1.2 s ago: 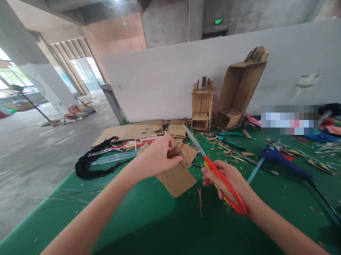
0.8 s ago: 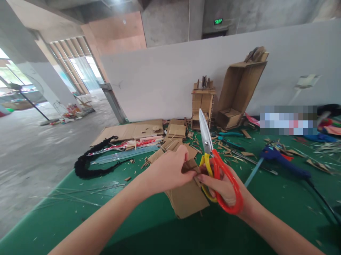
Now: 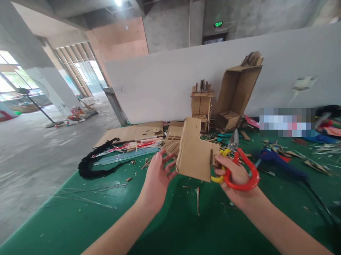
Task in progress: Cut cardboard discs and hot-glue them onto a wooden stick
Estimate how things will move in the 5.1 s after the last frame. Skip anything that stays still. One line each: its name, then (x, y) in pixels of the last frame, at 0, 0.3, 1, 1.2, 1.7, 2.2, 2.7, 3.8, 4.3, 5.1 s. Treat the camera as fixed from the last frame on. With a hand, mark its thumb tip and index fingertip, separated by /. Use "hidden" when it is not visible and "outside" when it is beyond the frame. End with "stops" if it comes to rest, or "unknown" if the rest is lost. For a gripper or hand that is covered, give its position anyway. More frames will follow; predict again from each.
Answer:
scissors with red and yellow handles: (235, 157) (227, 159) (221, 137) (224, 135) (217, 149) (208, 159) (198, 173) (197, 175) stops
L-shaped cardboard piece: (194, 154) (187, 157) (175, 123) (180, 130) (184, 138) (156, 126) (156, 124) stops
left hand: (165, 155)/(169, 150) (209, 210)/(201, 183) (190, 140)/(183, 132) (189, 149)/(183, 137) (193, 162)/(190, 154) (164, 144)/(162, 146) (164, 144)/(163, 145) (166, 147)/(163, 148) stops
right hand: (215, 156)/(219, 157) (211, 157)/(214, 157) (196, 136)/(201, 137) (197, 143)/(204, 142) (193, 154)/(200, 156) (203, 171)/(207, 165) (193, 186)/(201, 181) (190, 181)/(198, 177) stops

